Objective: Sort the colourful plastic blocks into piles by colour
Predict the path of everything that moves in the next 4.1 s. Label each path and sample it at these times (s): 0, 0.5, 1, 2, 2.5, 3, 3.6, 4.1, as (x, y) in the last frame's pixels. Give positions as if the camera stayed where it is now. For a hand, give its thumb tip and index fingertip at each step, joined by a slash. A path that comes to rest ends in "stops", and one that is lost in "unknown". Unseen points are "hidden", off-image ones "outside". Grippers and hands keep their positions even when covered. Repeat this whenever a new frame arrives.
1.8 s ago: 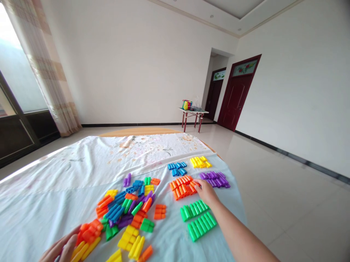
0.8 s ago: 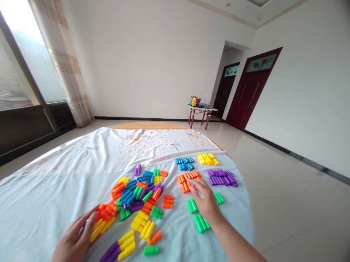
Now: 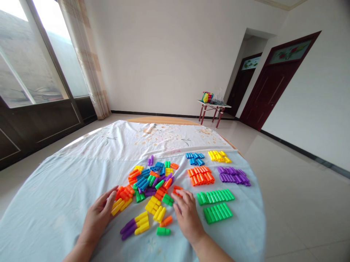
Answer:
green triple block: (168, 200) (167, 200) (174, 207) (177, 206) (200, 191) (203, 197) stops
left hand: (116, 194)/(118, 189) (112, 187)/(112, 191) (113, 191)/(114, 193) (113, 192)/(113, 191) (110, 192)/(111, 190) unknown
right hand: (178, 205)/(171, 194) (168, 205)/(166, 195) (181, 208)/(172, 200) (178, 216)/(175, 199) (204, 198)/(199, 187) (213, 201)/(208, 191) (182, 217)/(174, 207) (172, 225)/(166, 218)

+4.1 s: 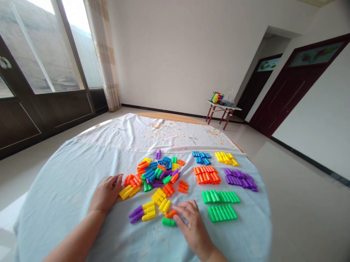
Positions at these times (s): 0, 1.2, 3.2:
green single block: (168, 222) (182, 198) (230, 194)
right hand: (177, 217)/(171, 209) (181, 202)/(180, 192) (227, 195)/(223, 192)

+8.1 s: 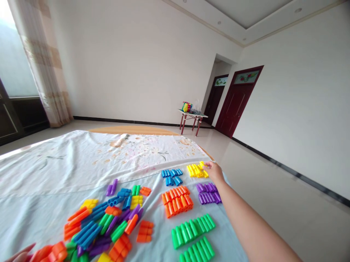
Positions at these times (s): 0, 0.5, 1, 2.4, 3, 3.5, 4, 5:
orange triple block: (145, 232) (145, 232) (145, 232) (139, 252) (138, 254) (139, 254) (137, 253) outside
right hand: (204, 166)/(203, 165) (200, 166)/(201, 165) (189, 174)/(186, 169) outside/(137, 238) outside/(132, 246) outside/(133, 245) outside/(132, 243) outside

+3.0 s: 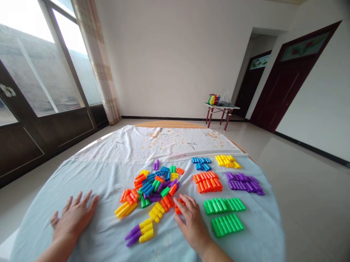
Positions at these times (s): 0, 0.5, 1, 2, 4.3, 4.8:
orange triple block: (179, 207) (179, 207) (178, 205) (178, 215) (201, 173) (198, 176)
right hand: (180, 215)/(174, 200) (180, 216)/(175, 199) (180, 214)/(175, 198) (182, 228)/(176, 210) unknown

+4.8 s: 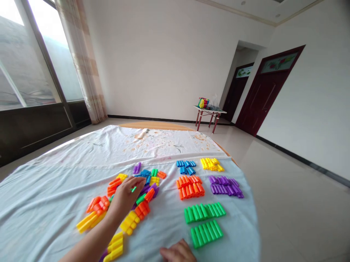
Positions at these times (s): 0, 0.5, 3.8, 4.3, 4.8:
yellow triple block: (130, 223) (131, 224) (219, 164) stops
left hand: (146, 182)/(147, 181) (135, 217)/(136, 208) unknown

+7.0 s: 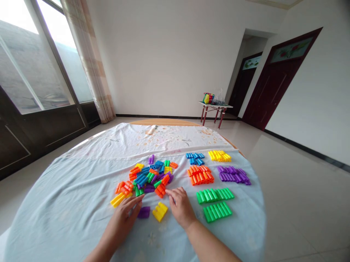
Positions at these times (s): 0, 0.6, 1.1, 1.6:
orange triple block: (160, 191) (161, 190) (162, 193) (168, 187)
left hand: (142, 205)/(145, 197) (140, 208)/(144, 198) (160, 196)/(168, 187) (171, 190)/(170, 181)
right hand: (172, 197)/(165, 192) (164, 196)/(163, 191) (174, 207)/(167, 196) (175, 212)/(167, 206)

